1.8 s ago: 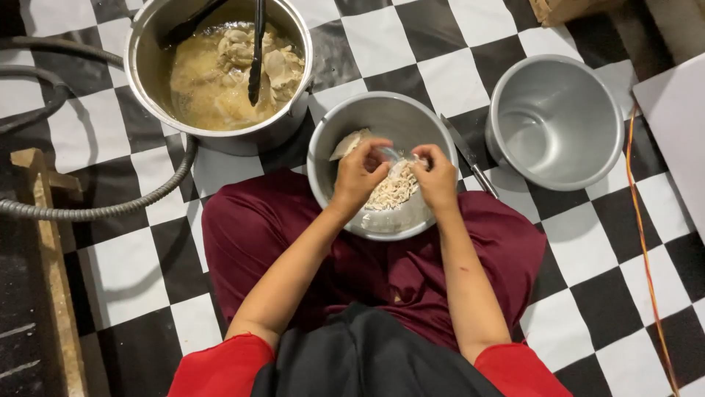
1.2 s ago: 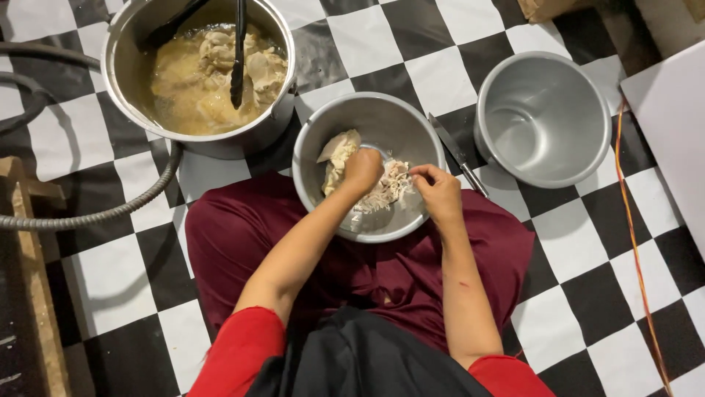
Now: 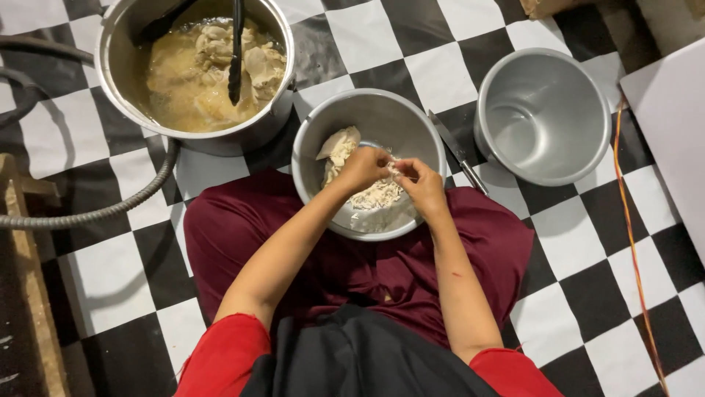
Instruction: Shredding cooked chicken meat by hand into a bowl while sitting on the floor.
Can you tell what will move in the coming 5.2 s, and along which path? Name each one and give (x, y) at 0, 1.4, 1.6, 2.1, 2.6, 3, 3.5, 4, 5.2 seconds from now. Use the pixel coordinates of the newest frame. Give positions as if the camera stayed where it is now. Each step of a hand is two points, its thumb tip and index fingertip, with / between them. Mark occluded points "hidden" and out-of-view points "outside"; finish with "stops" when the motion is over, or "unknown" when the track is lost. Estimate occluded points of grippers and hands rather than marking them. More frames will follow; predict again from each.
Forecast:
pinkish cooked chicken chunk: hidden (397, 154) (397, 151) (396, 146) (385, 147) (382, 139) (347, 127) (340, 134) (340, 134)
small strip of chicken meat: hidden hidden hidden hidden hidden hidden (405, 158) (386, 159) (377, 160)
left hand: (389, 174)/(391, 161) (394, 158)/(390, 152) (391, 158)/(395, 145) (392, 162)/(396, 138) (387, 145)/(387, 135) (385, 140)/(383, 130) (357, 135)/(358, 117) (390, 165)/(388, 158) (383, 170)/(383, 152)
right hand: (397, 180)/(395, 166) (414, 175)/(410, 164) (398, 165)/(399, 140) (406, 151)/(404, 137) (395, 151)/(398, 131) (395, 148)/(397, 129) (401, 159)/(402, 148) (390, 165)/(393, 156) (390, 172)/(393, 157)

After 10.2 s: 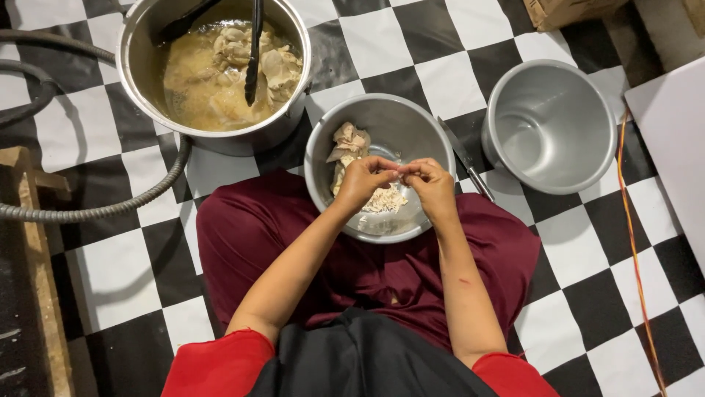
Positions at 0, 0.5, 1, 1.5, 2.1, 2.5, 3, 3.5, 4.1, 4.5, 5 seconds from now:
left hand: (399, 174)/(398, 164) (397, 177)/(393, 173) (401, 175)/(395, 159) (393, 171)/(393, 148) (394, 171)/(389, 141) (388, 159)/(391, 144) (393, 181)/(391, 144) (396, 175)/(399, 159) (401, 173)/(400, 166) (394, 166)/(397, 159) (394, 167)/(392, 143)

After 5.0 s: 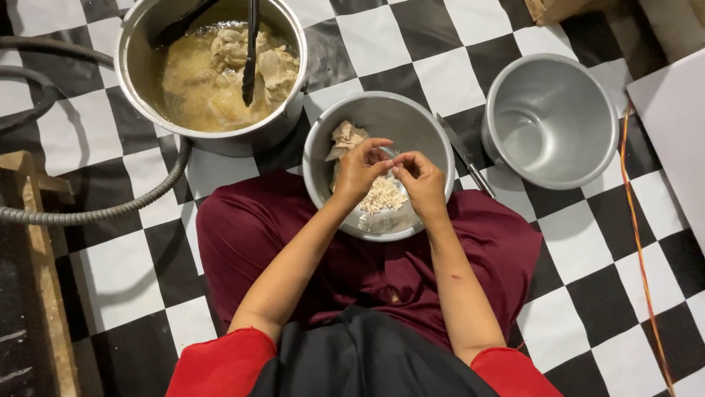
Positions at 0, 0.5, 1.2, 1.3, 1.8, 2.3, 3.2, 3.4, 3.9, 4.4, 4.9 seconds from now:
left hand: (392, 165)/(390, 141) (398, 166)/(390, 137) (371, 200)/(375, 201) (375, 191)/(380, 189) (393, 168)/(394, 156) (396, 172)/(400, 160) (394, 173)/(396, 167) (394, 172)/(394, 163) (392, 173)/(395, 164) (396, 172)/(397, 157) (397, 166)/(396, 159)
right hand: (394, 170)/(395, 161) (396, 170)/(400, 165) (405, 174)/(399, 170) (407, 177)/(396, 171) (395, 176)/(398, 168) (400, 173)/(401, 162) (395, 177)/(397, 166) (411, 171)/(405, 166) (400, 172)/(398, 166) (400, 173)/(401, 162) (394, 171)/(397, 160)

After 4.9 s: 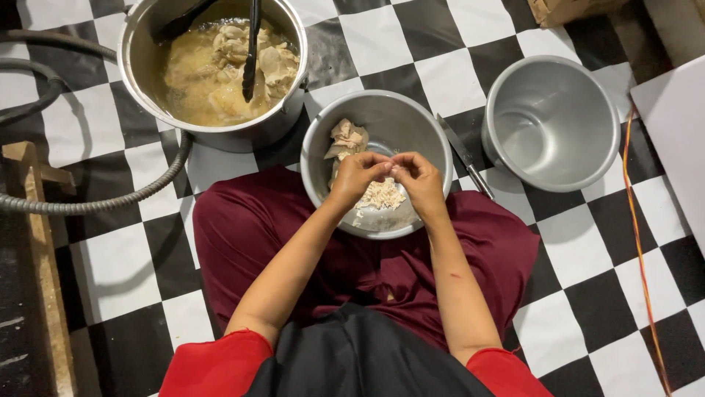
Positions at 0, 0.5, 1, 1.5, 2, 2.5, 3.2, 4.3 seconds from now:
pinkish cooked chicken chunk: (348, 135) (348, 135) (348, 135) (345, 134) (364, 133) (369, 137) (381, 156) (381, 156)
left hand: (393, 164)/(392, 158) (392, 166)/(398, 127) (346, 170)/(348, 173) (340, 147)/(338, 141) (371, 142)/(365, 132) (362, 134)/(363, 132) (356, 160)/(345, 145) (368, 142)/(364, 133)
right hand: (390, 169)/(392, 158) (397, 162)/(393, 161) (392, 183)/(391, 175) (353, 137)/(348, 130) (368, 135)/(373, 121) (391, 140)/(383, 130) (402, 156)/(404, 147) (406, 158)/(413, 142)

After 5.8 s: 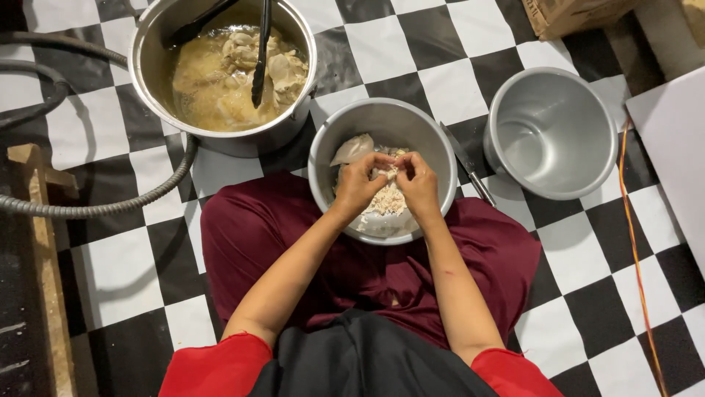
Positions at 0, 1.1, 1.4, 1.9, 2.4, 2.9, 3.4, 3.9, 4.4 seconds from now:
left hand: (389, 177)/(396, 158) (390, 175)/(391, 165) (390, 177)/(388, 170) (391, 174)/(392, 161) (394, 177)/(392, 150) (390, 174)/(382, 147) (387, 173)/(378, 146) (379, 165)/(380, 145) (383, 177)/(378, 143)

